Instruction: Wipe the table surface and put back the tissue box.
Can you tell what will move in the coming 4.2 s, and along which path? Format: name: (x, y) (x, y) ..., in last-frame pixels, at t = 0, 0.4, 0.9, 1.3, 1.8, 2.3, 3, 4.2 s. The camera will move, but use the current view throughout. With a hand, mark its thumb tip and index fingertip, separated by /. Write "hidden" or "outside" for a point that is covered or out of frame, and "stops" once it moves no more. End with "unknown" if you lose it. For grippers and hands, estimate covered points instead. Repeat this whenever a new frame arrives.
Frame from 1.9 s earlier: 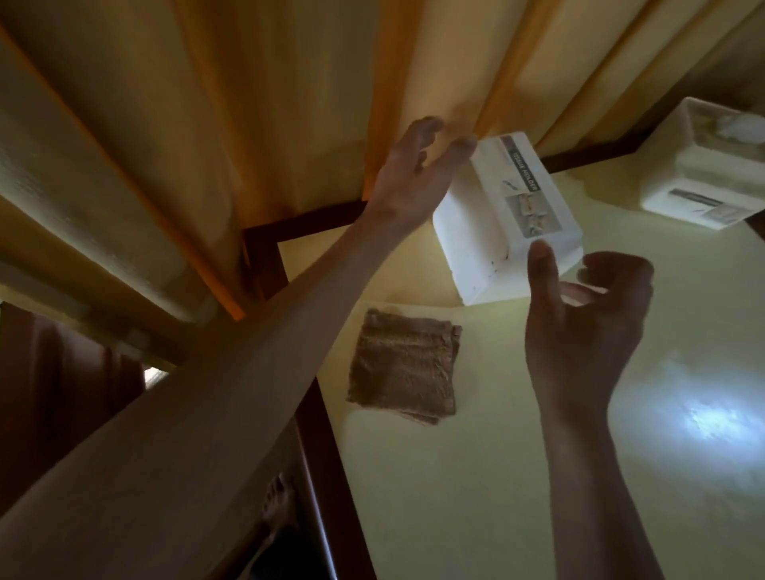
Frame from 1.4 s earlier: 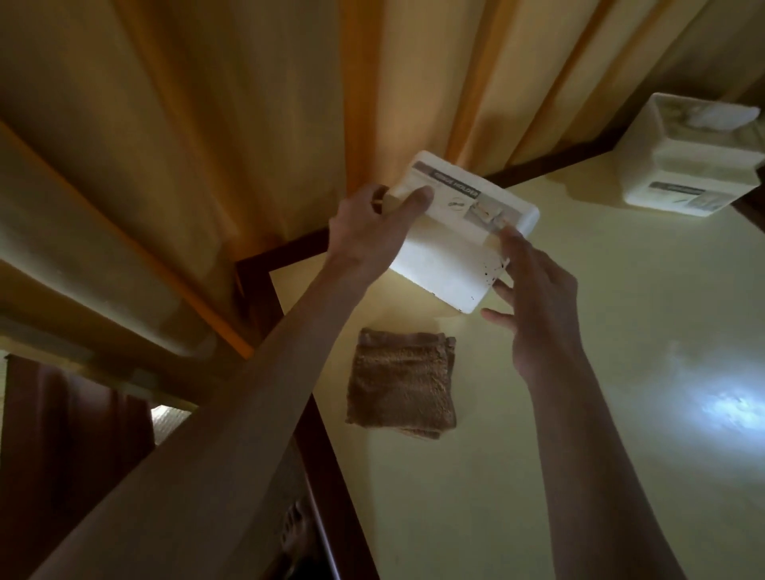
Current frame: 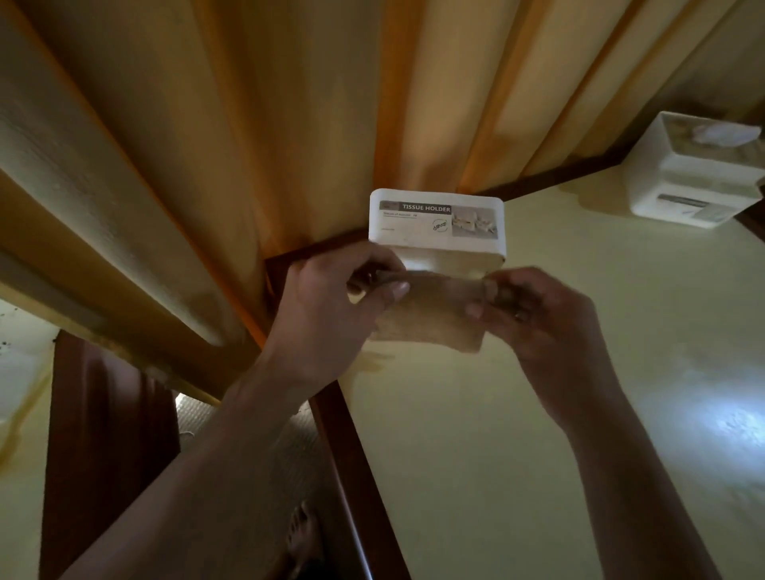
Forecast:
white tissue box with wooden lid: (438, 234) (438, 234) (410, 252) (424, 257) (441, 283) (458, 255) (439, 258) (438, 265)
brown folded towel: (428, 310) (444, 248) (444, 256) (428, 236) (442, 230) (437, 272) (439, 276) (424, 253)
left hand: (404, 286)/(404, 272) (420, 212)/(411, 206) (433, 249)/(397, 200) (431, 210)/(394, 184) (451, 182)/(440, 177) (457, 192)/(443, 177) (434, 199)/(429, 177) (432, 217)/(436, 183)
right hand: (470, 312)/(480, 293) (491, 222)/(507, 212) (465, 203)/(472, 195) (428, 202)/(447, 209) (451, 209)/(448, 189) (462, 264)/(457, 232) (457, 263)/(459, 227) (442, 235)/(444, 212)

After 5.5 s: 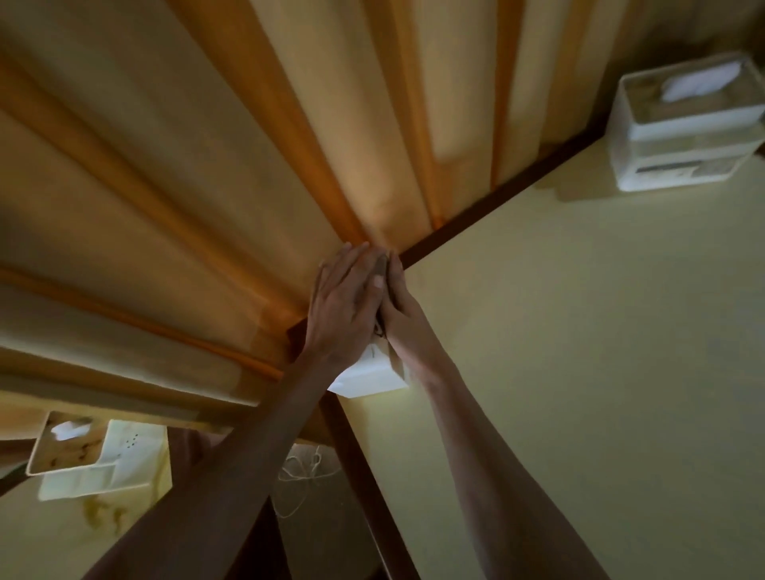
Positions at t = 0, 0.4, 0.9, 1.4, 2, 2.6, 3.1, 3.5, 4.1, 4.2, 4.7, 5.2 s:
white tissue box with wooden lid: (368, 353) (328, 346) (328, 346) (328, 346) (328, 346) (328, 346) (329, 342) (332, 349) (317, 338) (302, 342) (300, 334) (316, 331)
brown folded towel: (380, 317) (380, 310) (393, 309) (406, 374) (398, 493) (396, 478) stops
left hand: (373, 275)/(378, 249) (358, 274)/(386, 267) (363, 284)/(384, 275) (356, 368)/(364, 357) (363, 477)/(361, 470) (341, 420)/(337, 415) (324, 352)/(337, 372) (311, 334)/(304, 343) (288, 333)/(307, 352) (277, 337)/(295, 352) (306, 361)/(269, 359) (319, 373)/(275, 354)
right hand: (368, 273)/(382, 240) (354, 294)/(389, 301) (395, 311)/(390, 324) (419, 373)/(424, 378) (428, 469)/(426, 460) (415, 420)/(427, 408) (362, 328)/(381, 288) (350, 356)/(382, 337) (355, 290)/(368, 302) (361, 297)/(359, 308) (379, 295)/(374, 323) (395, 305)/(392, 328)

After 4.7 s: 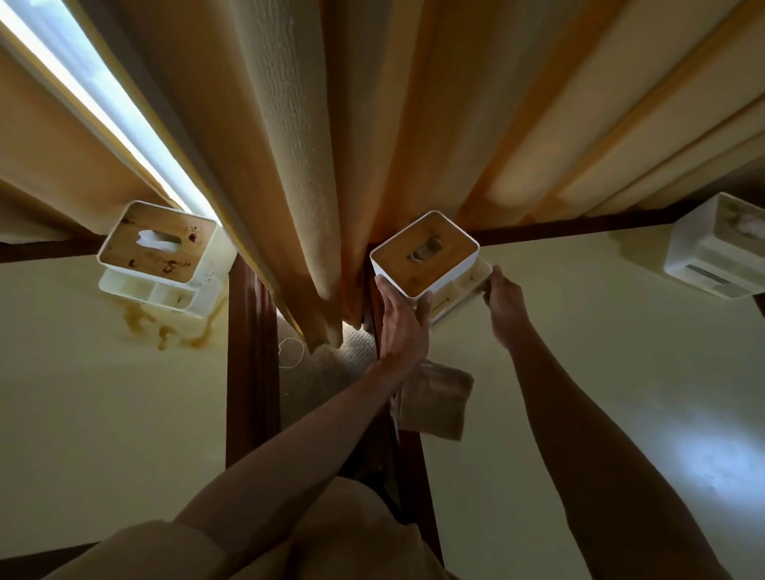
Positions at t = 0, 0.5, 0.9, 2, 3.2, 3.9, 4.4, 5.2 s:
white tissue box with wooden lid: (430, 265) (436, 269) (438, 271) (433, 279) (441, 281) stops
left hand: (433, 290)/(383, 270) (438, 304)/(391, 268) (397, 262)/(392, 250) (401, 277)/(397, 269) (425, 269)/(436, 260) (418, 272)/(428, 266) (451, 280)/(442, 262) (435, 276)/(423, 276)
right hand: (495, 266)/(473, 283) (492, 277)/(477, 292) (472, 292)/(478, 285) (431, 270)/(451, 253) (449, 263)/(443, 255) (459, 270)/(461, 268) (452, 274)/(450, 252) (470, 259)/(471, 256)

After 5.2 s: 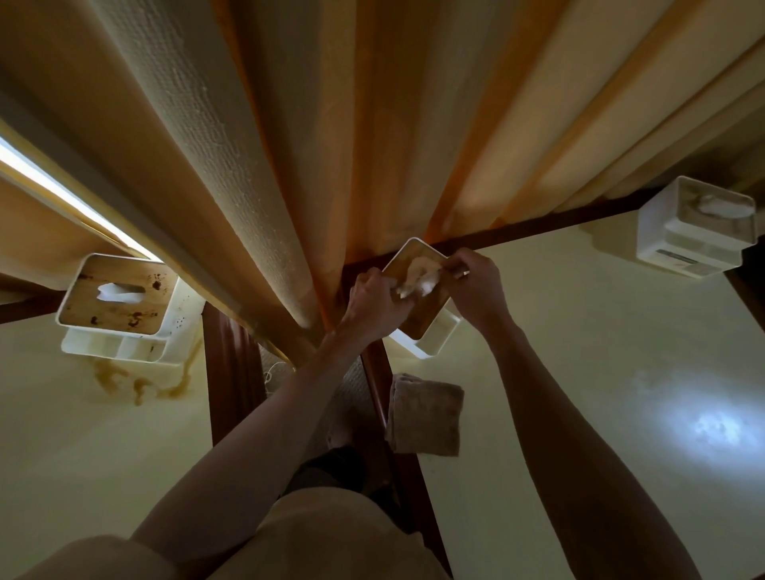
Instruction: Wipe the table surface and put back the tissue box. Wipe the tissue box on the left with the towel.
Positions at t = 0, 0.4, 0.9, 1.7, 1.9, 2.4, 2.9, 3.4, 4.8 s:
brown folded towel: (424, 415) (424, 415) (424, 415) (424, 415) (424, 415) (428, 422) (432, 430) (425, 479) outside
left hand: (411, 296)/(399, 296) (419, 293)/(404, 273) (402, 286)/(399, 287) (389, 287)/(385, 277) (384, 335)/(386, 330) (413, 392)/(408, 380) (417, 403)/(415, 381) (424, 446)/(413, 408) outside
right hand: (444, 275)/(445, 272) (446, 284)/(431, 277) (445, 279)/(436, 275) (453, 299)/(457, 288) (462, 347)/(465, 338) (449, 403)/(454, 395) (457, 411)/(462, 398) (423, 445)/(429, 443) (15, 446)/outside

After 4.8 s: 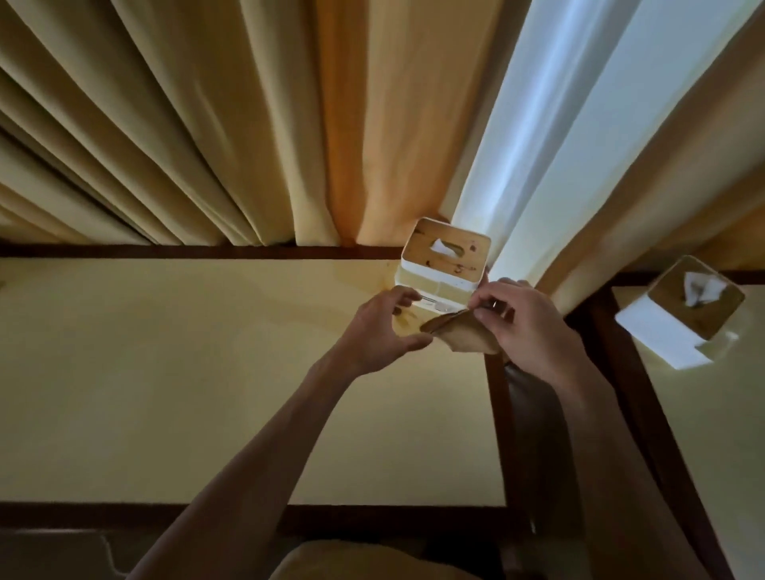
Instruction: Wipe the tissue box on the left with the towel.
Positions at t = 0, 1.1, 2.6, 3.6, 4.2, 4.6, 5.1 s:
brown folded towel: (463, 331) (483, 270) (465, 264) (463, 267) (461, 253) (459, 273) (462, 251)
stained white tissue box with wooden lid: (442, 263) (442, 263) (437, 273) (440, 281) stops
left hand: (433, 338)/(418, 298) (466, 284)/(462, 282) (425, 248)/(410, 230) (442, 248)/(441, 237) stops
right hand: (477, 313)/(468, 308) (496, 250)/(500, 238) (471, 267)/(475, 256) (453, 300)/(463, 280) (456, 266)/(461, 245) (453, 306)/(456, 287) (458, 262)/(462, 244)

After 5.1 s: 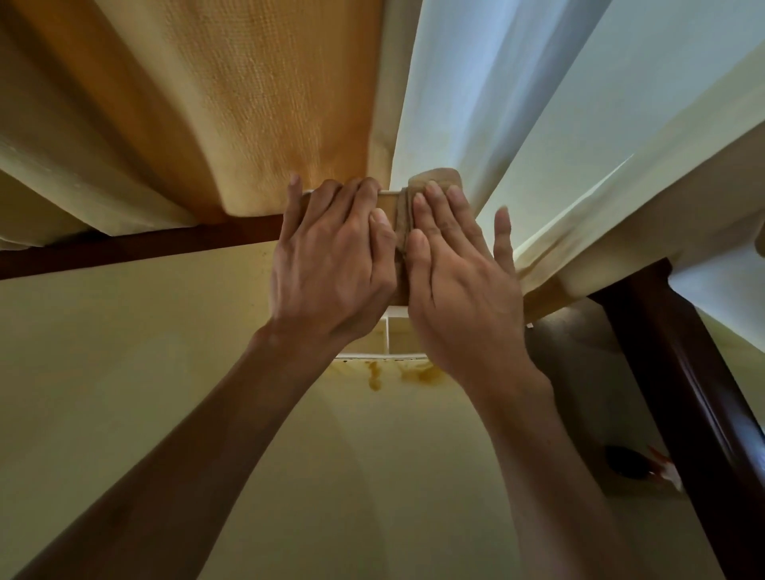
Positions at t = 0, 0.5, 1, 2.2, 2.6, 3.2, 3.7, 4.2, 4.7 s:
brown folded towel: (428, 215) (435, 264) (432, 221) (435, 225) (435, 236) (434, 273) (416, 331) (419, 333) (426, 317)
stained white tissue box with wooden lid: (388, 265) (389, 267) (394, 269) (389, 270) (389, 271) (383, 299) (357, 304) (376, 290) (388, 276)
left hand: (375, 212)/(371, 186) (369, 208)/(372, 185) (375, 210)/(373, 183) (373, 209)/(373, 183) (375, 211)/(375, 185) (379, 228)/(394, 207) (333, 198)/(355, 160) (342, 227)/(326, 189) (365, 206)/(381, 186)
right hand: (420, 238)/(421, 194) (435, 323)/(435, 269) (431, 244)/(433, 195) (432, 267)/(433, 214) (433, 281)/(429, 231) (445, 249)/(440, 212) (448, 318)/(443, 263) (435, 323)/(426, 278) (425, 328)/(412, 289)

